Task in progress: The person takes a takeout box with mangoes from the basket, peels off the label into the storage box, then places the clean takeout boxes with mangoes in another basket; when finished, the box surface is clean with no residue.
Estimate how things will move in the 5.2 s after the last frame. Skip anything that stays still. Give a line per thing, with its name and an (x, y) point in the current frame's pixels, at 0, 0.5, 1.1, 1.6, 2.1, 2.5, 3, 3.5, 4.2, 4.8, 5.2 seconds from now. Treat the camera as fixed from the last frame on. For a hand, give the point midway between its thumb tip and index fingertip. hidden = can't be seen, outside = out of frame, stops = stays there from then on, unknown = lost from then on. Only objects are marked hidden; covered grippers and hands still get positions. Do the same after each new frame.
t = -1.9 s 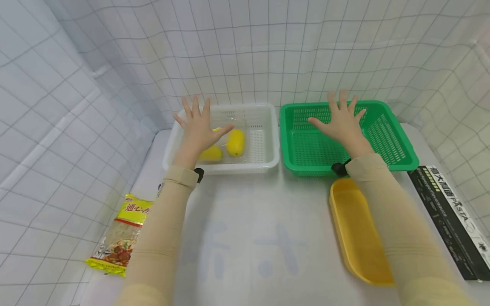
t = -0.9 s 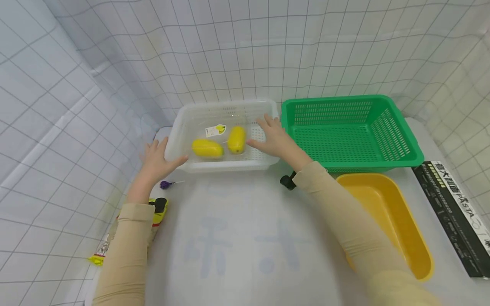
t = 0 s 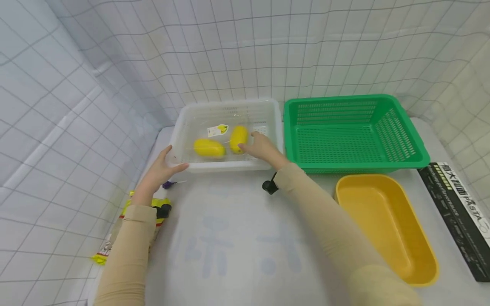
clear plastic takeout box with mangoes: (222, 137) (222, 136) (224, 134) (236, 129) (271, 192) (276, 209) stops
white and yellow mango label sticker: (218, 130) (218, 130) (220, 126) (237, 119) (271, 189) (271, 204) stops
right hand: (238, 139) (239, 140) (241, 143) (272, 136) (310, 198) (309, 218) (307, 223) (306, 219) stops

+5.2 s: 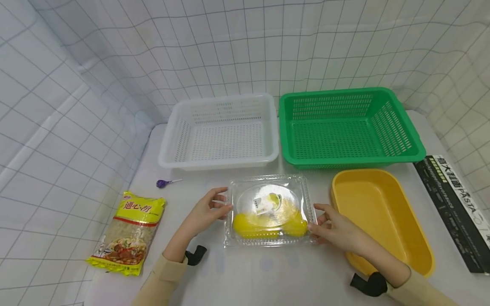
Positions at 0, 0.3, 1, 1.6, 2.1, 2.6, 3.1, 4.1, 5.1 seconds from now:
white and yellow mango label sticker: (266, 202) (266, 202) (267, 202) (265, 202) (260, 203) (259, 203) (260, 204) (315, 184) (361, 215)
right hand: (302, 216) (303, 216) (281, 187) (260, 197) (250, 204) (252, 205) (254, 200) (312, 184) (356, 207)

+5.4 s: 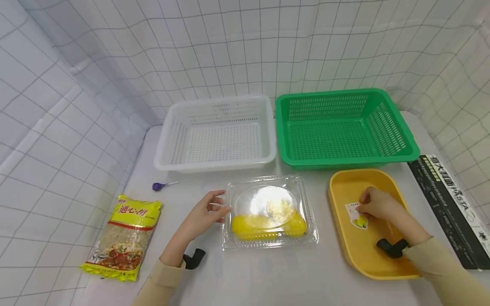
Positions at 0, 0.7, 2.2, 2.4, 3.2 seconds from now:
clear plastic takeout box with mangoes: (269, 212) (269, 211) (269, 212) (269, 212) (266, 177)
left hand: (220, 200) (220, 200) (220, 200) (220, 200) (204, 165)
right hand: (353, 206) (356, 190) (406, 143) stops

